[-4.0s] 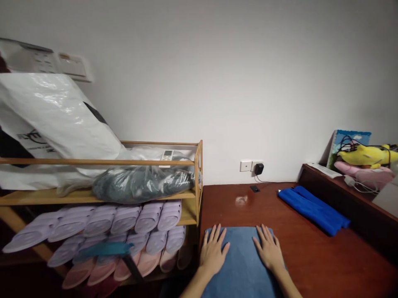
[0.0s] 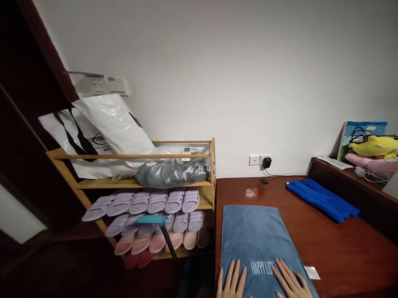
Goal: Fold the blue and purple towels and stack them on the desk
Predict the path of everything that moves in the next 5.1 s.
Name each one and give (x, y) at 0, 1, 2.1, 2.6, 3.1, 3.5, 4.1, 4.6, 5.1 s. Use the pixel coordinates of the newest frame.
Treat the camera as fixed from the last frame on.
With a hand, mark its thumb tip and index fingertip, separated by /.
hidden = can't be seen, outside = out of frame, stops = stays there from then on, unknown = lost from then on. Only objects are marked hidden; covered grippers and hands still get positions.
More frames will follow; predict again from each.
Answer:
grey-blue HAPPY LIFE towel: (258, 252) (255, 236) (251, 230) (249, 231) (244, 212) (240, 209) (242, 208) (239, 199) (240, 197)
left hand: (249, 297)/(247, 268) (245, 245)/(240, 226) unknown

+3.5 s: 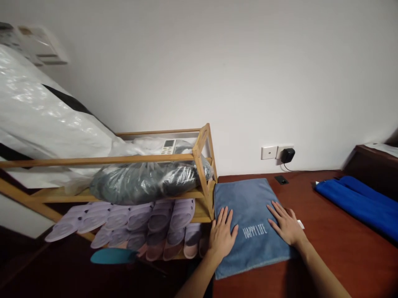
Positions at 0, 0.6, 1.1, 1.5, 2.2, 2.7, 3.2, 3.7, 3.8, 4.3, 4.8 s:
grey-blue HAPPY LIFE towel: (251, 220) (253, 222) (249, 207) stops
bright blue towel: (364, 213) (364, 213) (364, 213) (364, 213) (364, 213) (366, 232) (368, 252) (365, 291) (353, 290) outside outside
left hand: (235, 225)/(233, 210) (246, 253)/(243, 229) (246, 231)/(242, 213) (245, 225)/(242, 209) (245, 243)/(242, 222) (248, 244)/(243, 222) (245, 244)/(243, 224) outside/(261, 284) outside/(260, 292) outside/(257, 292) outside
right hand: (271, 220)/(268, 205) (270, 242)/(271, 223) (262, 225)/(265, 210) unknown

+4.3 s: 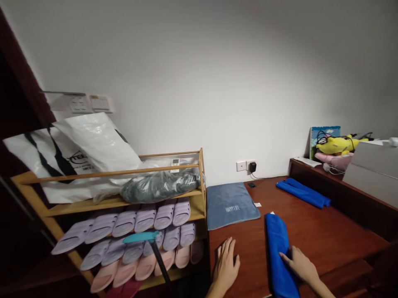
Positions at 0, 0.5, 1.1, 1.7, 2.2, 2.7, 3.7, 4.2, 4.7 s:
bright blue towel: (279, 252) (273, 250) (265, 257) (259, 259) (255, 260) (271, 260) (262, 255) (262, 254) (261, 248)
left hand: (234, 258)/(234, 240) (233, 259)/(235, 242) (257, 282)/(257, 262) (238, 280)/(240, 260) (225, 278)/(231, 259) (220, 274)/(228, 259) (199, 248)/(202, 249) (202, 243)/(200, 242) (204, 233)/(203, 235)
right hand: (281, 251)/(287, 255) (262, 262)/(256, 245) (277, 265)/(271, 246) (282, 250)/(279, 247) (247, 269)/(248, 250) (295, 248)/(291, 234) (331, 247)/(327, 234) (307, 230)/(300, 225) (303, 217)/(307, 214)

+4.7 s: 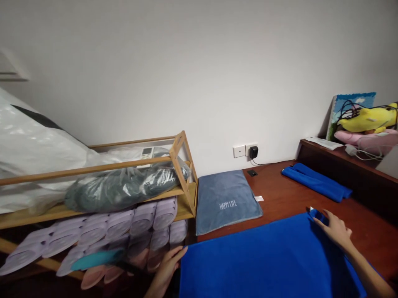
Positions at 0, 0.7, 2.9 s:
bright blue towel: (264, 263) (264, 268) (278, 276)
left hand: (188, 249)/(189, 248) (184, 244)/(184, 246) outside/(209, 272)
right hand: (318, 217)/(323, 212) (338, 210)/(337, 210) (355, 287)/(344, 259)

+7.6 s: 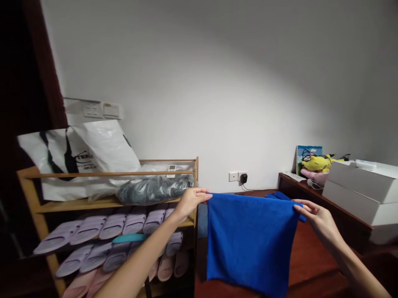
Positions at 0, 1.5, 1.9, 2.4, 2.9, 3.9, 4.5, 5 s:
grey-blue HAPPY LIFE towel: (202, 219) (202, 219) (202, 219) (202, 219) (202, 219) (202, 219) (221, 197) (223, 211)
bright blue towel: (250, 240) (231, 237) (230, 225) (227, 231) (228, 236) (233, 242) (233, 245) (235, 254)
left hand: (214, 196)/(213, 194) (206, 217)/(205, 224) (209, 211)/(206, 217) (220, 223)/(220, 215) (219, 229)/(218, 217) (221, 235)/(218, 224) (222, 238)/(219, 225) (224, 253)/(220, 237)
right hand: (296, 205)/(292, 201) (258, 218)/(259, 224) (252, 212)/(253, 216) (232, 222)/(234, 216) (238, 225)/(243, 218) (242, 234)/(246, 225) (244, 239)/(248, 229) (248, 253)/(250, 243)

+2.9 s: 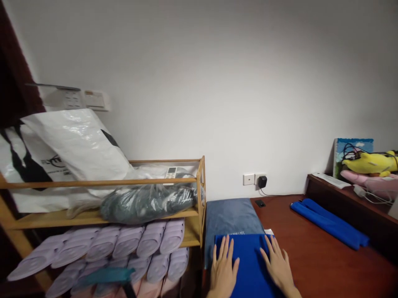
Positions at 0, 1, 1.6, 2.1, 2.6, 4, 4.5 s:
grey-blue HAPPY LIFE towel: (233, 220) (233, 220) (240, 227) (243, 240) (248, 263) (248, 265) hidden
bright blue towel: (248, 267) (254, 278) (255, 284) outside outside outside outside
left hand: (234, 257)/(232, 238) (238, 268)/(232, 247) (240, 275)/(234, 251) outside/(237, 275) outside (209, 287)/(204, 288) unknown
right hand: (261, 251)/(265, 237) (266, 265)/(271, 249) (270, 274)/(274, 256) outside/(281, 283) outside outside/(369, 297) (342, 255)/(339, 257)

